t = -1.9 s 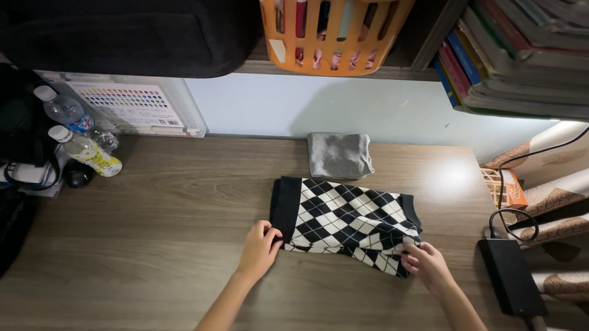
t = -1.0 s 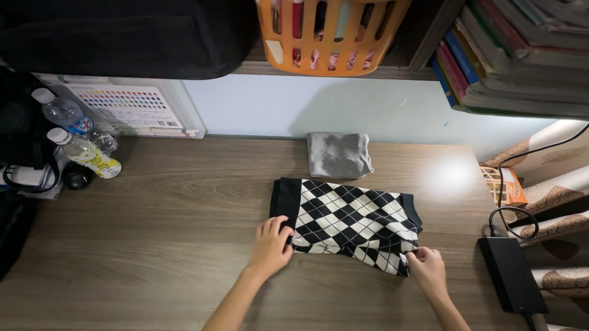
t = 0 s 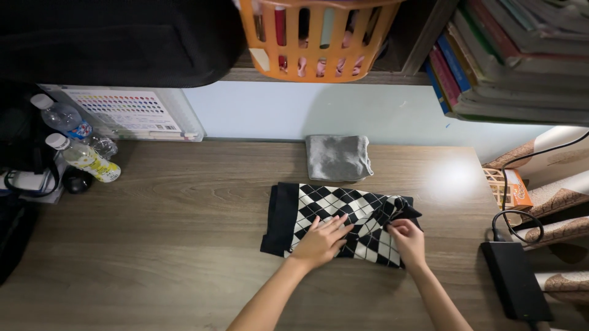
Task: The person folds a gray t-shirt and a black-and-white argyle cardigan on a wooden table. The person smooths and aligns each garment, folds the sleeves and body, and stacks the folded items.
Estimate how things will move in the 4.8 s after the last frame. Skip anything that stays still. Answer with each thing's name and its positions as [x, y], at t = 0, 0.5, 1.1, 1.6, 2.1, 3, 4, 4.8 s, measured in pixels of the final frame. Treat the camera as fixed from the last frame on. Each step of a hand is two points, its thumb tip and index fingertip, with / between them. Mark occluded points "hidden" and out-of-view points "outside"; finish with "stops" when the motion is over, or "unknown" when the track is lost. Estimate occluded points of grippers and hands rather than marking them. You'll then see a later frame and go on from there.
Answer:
black-and-white argyle cardigan: [341, 223] [344, 224] [344, 228] [342, 227] [341, 226] [343, 228] [342, 228] [358, 234]
left hand: [346, 244]/[353, 225] [366, 232]/[380, 213] [364, 269]/[384, 252] [360, 267]/[375, 242] [312, 255]/[310, 228] [281, 240]/[279, 236] [294, 233]/[291, 212] [327, 231]/[320, 195]
right hand: [388, 228]/[391, 224] [386, 231]/[387, 231] [410, 225]/[407, 223] [380, 233]/[385, 215] [390, 242]/[395, 222] [397, 243]/[395, 226] [369, 242]/[374, 220] [313, 211]/[316, 206]

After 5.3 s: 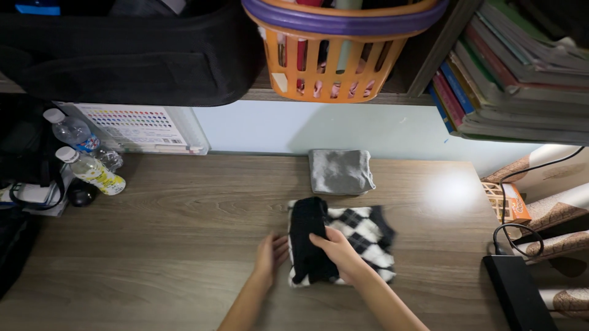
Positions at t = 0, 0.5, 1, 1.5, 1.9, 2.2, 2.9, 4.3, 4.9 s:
black-and-white argyle cardigan: [337, 244] [325, 242] [324, 244] [324, 243] [324, 243] [325, 245] [326, 241] [329, 251] [331, 258]
left hand: [273, 233]/[282, 233] [307, 232]/[287, 225] [309, 232]/[299, 216] [318, 241]/[310, 218] [324, 250]/[316, 226] [323, 258]/[318, 229] [323, 224]/[326, 203] [314, 269]/[315, 234] [339, 256]/[330, 230]
right hand: [311, 236]/[307, 233] [348, 234]/[348, 214] [356, 235]/[350, 221] [328, 249]/[321, 232] [329, 249]/[330, 225] [350, 248]/[349, 233] [341, 242]/[344, 249] [345, 266]/[351, 245] [332, 241]/[326, 221]

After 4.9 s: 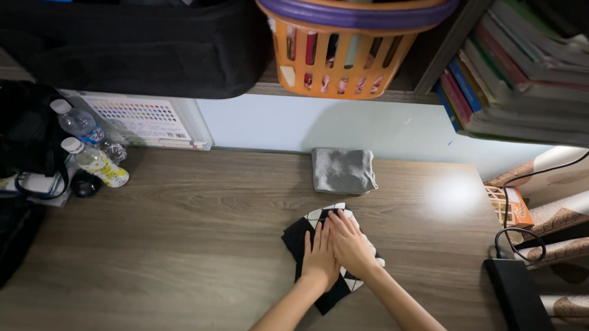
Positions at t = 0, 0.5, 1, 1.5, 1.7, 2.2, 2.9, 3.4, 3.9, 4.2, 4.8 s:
black-and-white argyle cardigan: [332, 257] [332, 246] [334, 237] stops
folded gray t-shirt: [343, 171] [343, 171] [343, 171] [343, 171] [343, 171] [343, 171] [343, 167] [348, 159] [335, 240] [336, 228] [341, 238]
left hand: [340, 254]/[332, 228] [339, 245]/[336, 218] [333, 237]/[327, 210] [323, 237]/[320, 212] [313, 229]/[312, 207] [310, 206]/[304, 193] [330, 175]/[314, 179] [314, 167]/[316, 167] [310, 222]/[305, 208] [314, 210]/[309, 197] [314, 221]/[305, 206]
right hand: [334, 239]/[329, 219] [335, 231]/[335, 209] [338, 227]/[341, 206] [337, 230]/[343, 211] [338, 234]/[345, 213] [370, 226]/[374, 215] [365, 175]/[368, 183] [367, 163]/[372, 163] [365, 253]/[363, 242] [364, 247]/[368, 243] [375, 251]/[377, 243]

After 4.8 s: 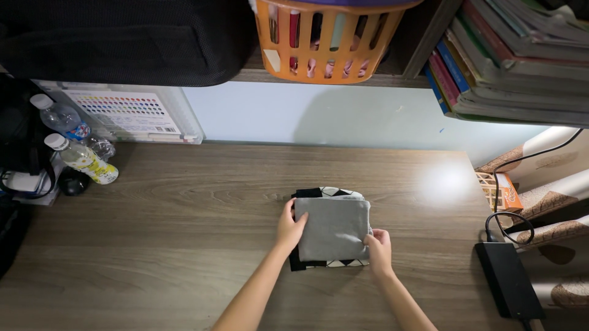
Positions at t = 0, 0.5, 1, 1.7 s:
black-and-white argyle cardigan: [329, 231] [329, 231] [338, 212] [327, 179]
folded gray t-shirt: [333, 229] [330, 228] [348, 202] [334, 162]
left hand: [306, 213]/[297, 199] [326, 229]/[330, 212] [338, 247]/[341, 223] [330, 202]/[326, 177]
right hand: [367, 241]/[370, 233] [326, 256]/[331, 232] [362, 233]/[359, 204] [344, 201]/[342, 178]

